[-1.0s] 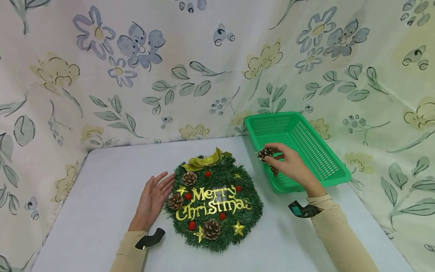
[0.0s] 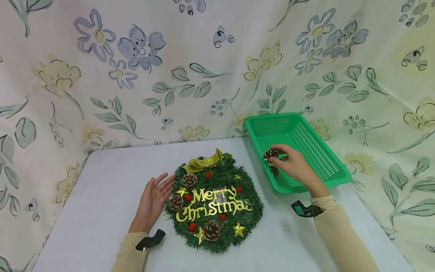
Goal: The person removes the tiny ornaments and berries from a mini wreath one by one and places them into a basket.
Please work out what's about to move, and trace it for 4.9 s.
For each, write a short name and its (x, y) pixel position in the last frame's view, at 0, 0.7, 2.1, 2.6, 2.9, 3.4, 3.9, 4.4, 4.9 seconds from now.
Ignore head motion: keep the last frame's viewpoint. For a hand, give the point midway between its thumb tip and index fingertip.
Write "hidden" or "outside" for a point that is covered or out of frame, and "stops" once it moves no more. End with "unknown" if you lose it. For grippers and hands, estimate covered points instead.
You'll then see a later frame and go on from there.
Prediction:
brown pine cone: (271, 155) (275, 157) (275, 163) (279, 178) (286, 172) stops
right hand: (270, 153) (274, 155) (274, 161) (276, 161) (275, 160) (272, 157) (264, 157) (254, 158) (246, 162)

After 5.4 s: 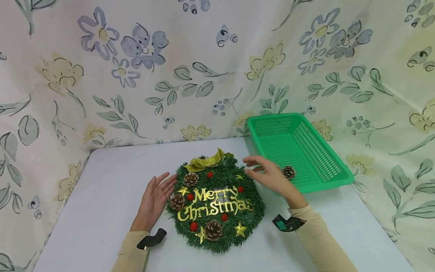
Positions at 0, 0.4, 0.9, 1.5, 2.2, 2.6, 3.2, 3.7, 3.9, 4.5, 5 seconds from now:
right hand: (243, 167) (242, 170) (239, 174) (238, 181) (237, 185) (237, 187) (238, 189) (237, 190) (237, 190) (236, 188) (235, 186)

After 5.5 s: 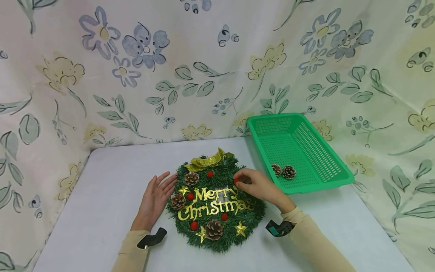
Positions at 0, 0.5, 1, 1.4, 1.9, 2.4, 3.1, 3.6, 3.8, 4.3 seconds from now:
small red berry: (237, 181) (236, 179) (237, 176) (238, 175) (240, 171) (242, 168) (245, 164) (248, 161) (249, 159) (252, 156)
right hand: (234, 183) (233, 182) (234, 178) (235, 176) (237, 173) (239, 170) (243, 166) (245, 163) (246, 162) (250, 157)

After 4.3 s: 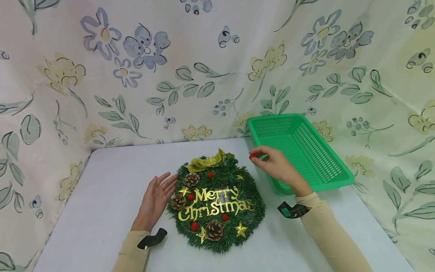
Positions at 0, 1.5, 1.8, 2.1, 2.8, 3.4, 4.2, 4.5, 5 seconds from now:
small red berry: (252, 156) (263, 151) (265, 151) (268, 150) (271, 151) (273, 154) hidden hidden hidden
right hand: (250, 158) (261, 152) (264, 151) (266, 150) (270, 151) (271, 156) (270, 153) (270, 150) (264, 150)

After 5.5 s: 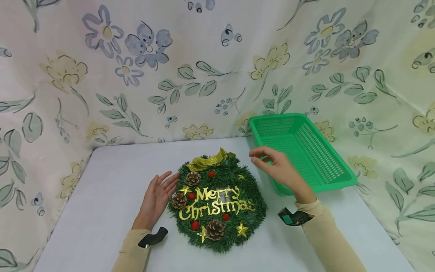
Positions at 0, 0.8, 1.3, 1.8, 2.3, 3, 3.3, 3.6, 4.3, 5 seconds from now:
right hand: (251, 158) (233, 177) (226, 192) (222, 205) (224, 209) (225, 216) (223, 218) (224, 220) (224, 219) (226, 215)

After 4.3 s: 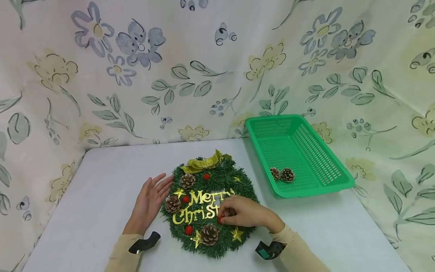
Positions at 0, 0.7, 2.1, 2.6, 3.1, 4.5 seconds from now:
small red berry: (220, 220) (222, 212) (234, 189) (244, 178) (253, 172) (270, 164)
right hand: (219, 222) (220, 219) (233, 192) (243, 181) (254, 174) (269, 165)

